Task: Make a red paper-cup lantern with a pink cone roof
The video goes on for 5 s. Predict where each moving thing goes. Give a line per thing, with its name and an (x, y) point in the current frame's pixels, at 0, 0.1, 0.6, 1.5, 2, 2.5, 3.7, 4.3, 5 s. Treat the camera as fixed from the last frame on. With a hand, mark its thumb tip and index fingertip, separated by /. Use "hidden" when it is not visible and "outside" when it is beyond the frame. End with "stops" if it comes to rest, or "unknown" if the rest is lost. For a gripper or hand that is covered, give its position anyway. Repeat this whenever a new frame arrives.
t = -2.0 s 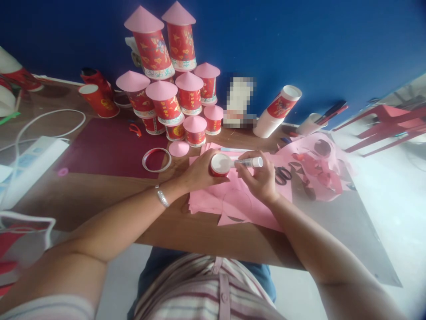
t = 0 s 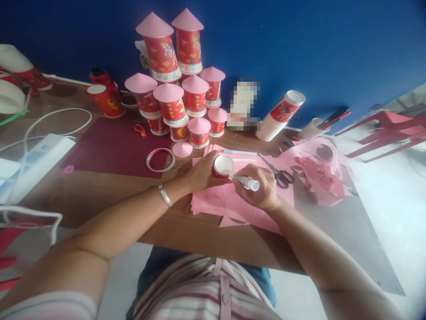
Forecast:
small red paper cup: (223, 167) (223, 167) (222, 167) (227, 171) stops
white glue tube: (247, 181) (246, 181) (261, 163) (257, 163) (257, 160) (258, 169) (258, 161) stops
left hand: (232, 182)/(227, 158) (233, 182)/(227, 159) (232, 183)/(228, 157) (232, 184)/(231, 165) (232, 183)/(230, 165) (233, 182)/(230, 166) (232, 189)/(231, 169) stops
right hand: (234, 175)/(236, 178) (234, 174)/(235, 177) (248, 161)/(251, 164) (239, 159)/(249, 163) (240, 158)/(249, 161) (238, 164)/(249, 167) (239, 157)/(250, 162) stops

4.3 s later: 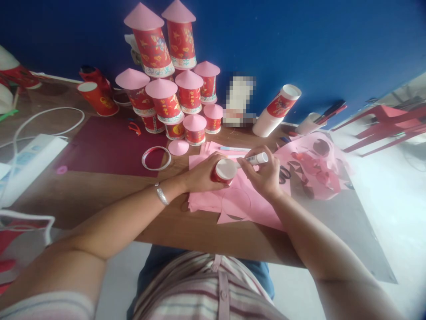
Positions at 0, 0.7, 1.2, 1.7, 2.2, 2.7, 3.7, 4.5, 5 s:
white glue tube: (256, 160) (256, 158) (254, 157) (253, 159) (257, 154) (250, 154) (258, 147) (240, 155) (236, 154)
left hand: (230, 187)/(228, 165) (231, 188)/(228, 163) (231, 186)/(227, 166) (229, 187)/(229, 164) (230, 188)/(228, 166) (231, 189)/(230, 166) (230, 194)/(229, 163) (233, 161)/(228, 152) (229, 160)/(225, 154)
right hand: (236, 156)/(248, 161) (236, 155)/(248, 159) (235, 156)/(247, 160) (233, 157)/(246, 160) (234, 153)/(246, 156) (230, 154)/(244, 157) (249, 141)/(250, 148) (241, 161)/(238, 150) (247, 156)/(240, 148)

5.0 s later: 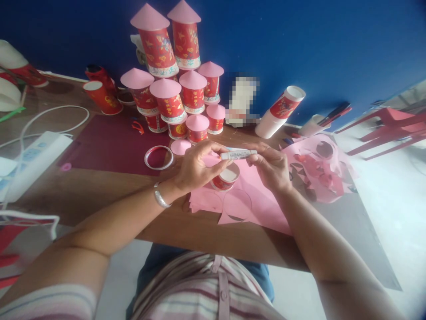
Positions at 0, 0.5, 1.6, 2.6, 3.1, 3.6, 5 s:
white glue tube: (238, 155) (236, 156) (238, 156) (236, 155) (258, 146) (253, 153) (252, 154)
left hand: (231, 160)/(227, 154) (230, 160)/(225, 153) (231, 162)/(228, 155) (230, 161)/(226, 155) (232, 182)/(227, 142) (232, 188)/(229, 167) (232, 188)/(229, 166)
right hand: (249, 156)/(242, 149) (245, 158)/(242, 148) (251, 151)/(241, 152) (249, 149)/(248, 159) (264, 145)/(261, 147) (239, 157)/(244, 155) (237, 157)/(247, 158)

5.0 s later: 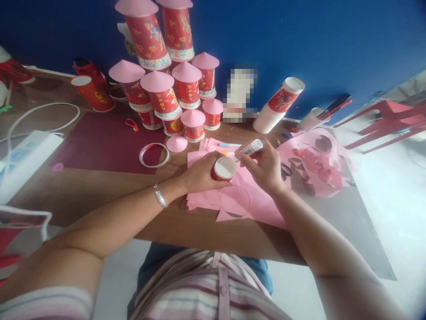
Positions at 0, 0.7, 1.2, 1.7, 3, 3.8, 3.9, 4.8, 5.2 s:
white glue tube: (250, 149) (251, 153) (251, 152) (251, 151) (260, 146) (251, 150) (250, 150) (254, 155) (255, 154)
left hand: (230, 184)/(226, 163) (230, 181)/(221, 159) (230, 181)/(223, 158) (230, 179)/(221, 159) (229, 180)/(228, 152) (229, 181)/(230, 164) stops
right hand: (234, 153)/(244, 154) (234, 156)/(242, 155) (233, 156)/(242, 155) (234, 156)/(244, 155) (245, 145)/(254, 148) (232, 153)/(245, 153) (232, 154)/(245, 155) (235, 157)/(245, 156) (236, 156)/(246, 155)

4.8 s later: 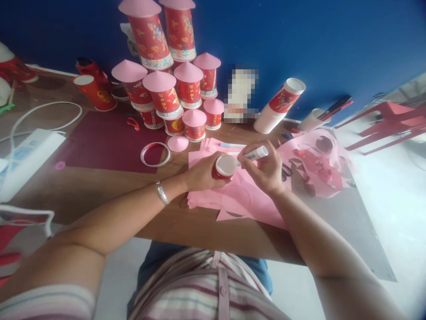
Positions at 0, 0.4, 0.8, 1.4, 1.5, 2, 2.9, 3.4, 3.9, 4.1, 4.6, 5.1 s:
white glue tube: (255, 155) (256, 154) (257, 152) (240, 141) (238, 141) (236, 138) (234, 139) (225, 143) (250, 141) (248, 145) (246, 143) (252, 148)
left hand: (230, 181)/(229, 162) (230, 181)/(229, 162) (229, 180)/(229, 163) (231, 180)/(229, 168) (231, 179)/(230, 168) (232, 180)/(227, 172) (231, 180)/(231, 166) (230, 180)/(231, 170) stops
right hand: (235, 157)/(246, 156) (237, 156)/(247, 155) (239, 154)/(249, 153) (220, 151)/(235, 144) (219, 153)/(233, 144) (219, 145)/(231, 143) (216, 146)/(224, 143) (212, 151)/(219, 146) (231, 144)/(242, 145) (230, 149)/(240, 148) (229, 146)/(241, 147) (233, 151)/(244, 152)

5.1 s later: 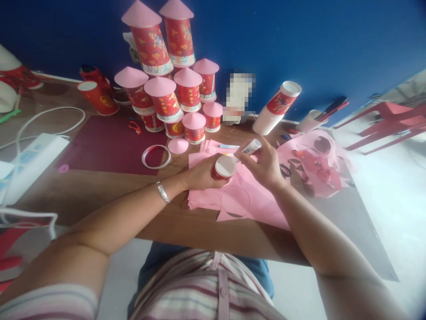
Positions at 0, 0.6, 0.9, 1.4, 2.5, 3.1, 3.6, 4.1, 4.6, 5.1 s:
white glue tube: (250, 149) (253, 151) (260, 147) (259, 146) (251, 160) (235, 150) (229, 147) (243, 139) (240, 145) (246, 150)
left hand: (229, 182)/(229, 172) (229, 181)/(228, 172) (231, 184)/(228, 167) (231, 187)/(228, 164) (231, 190)/(232, 164) (231, 186)/(233, 166) stops
right hand: (232, 152)/(243, 153) (234, 153)/(245, 152) (250, 143)/(255, 147) (261, 137)/(262, 148) (236, 163)/(243, 159) (218, 153)/(230, 154) (214, 150)/(226, 151) (225, 143)/(234, 145) (224, 148)/(235, 150) (231, 151)/(240, 153)

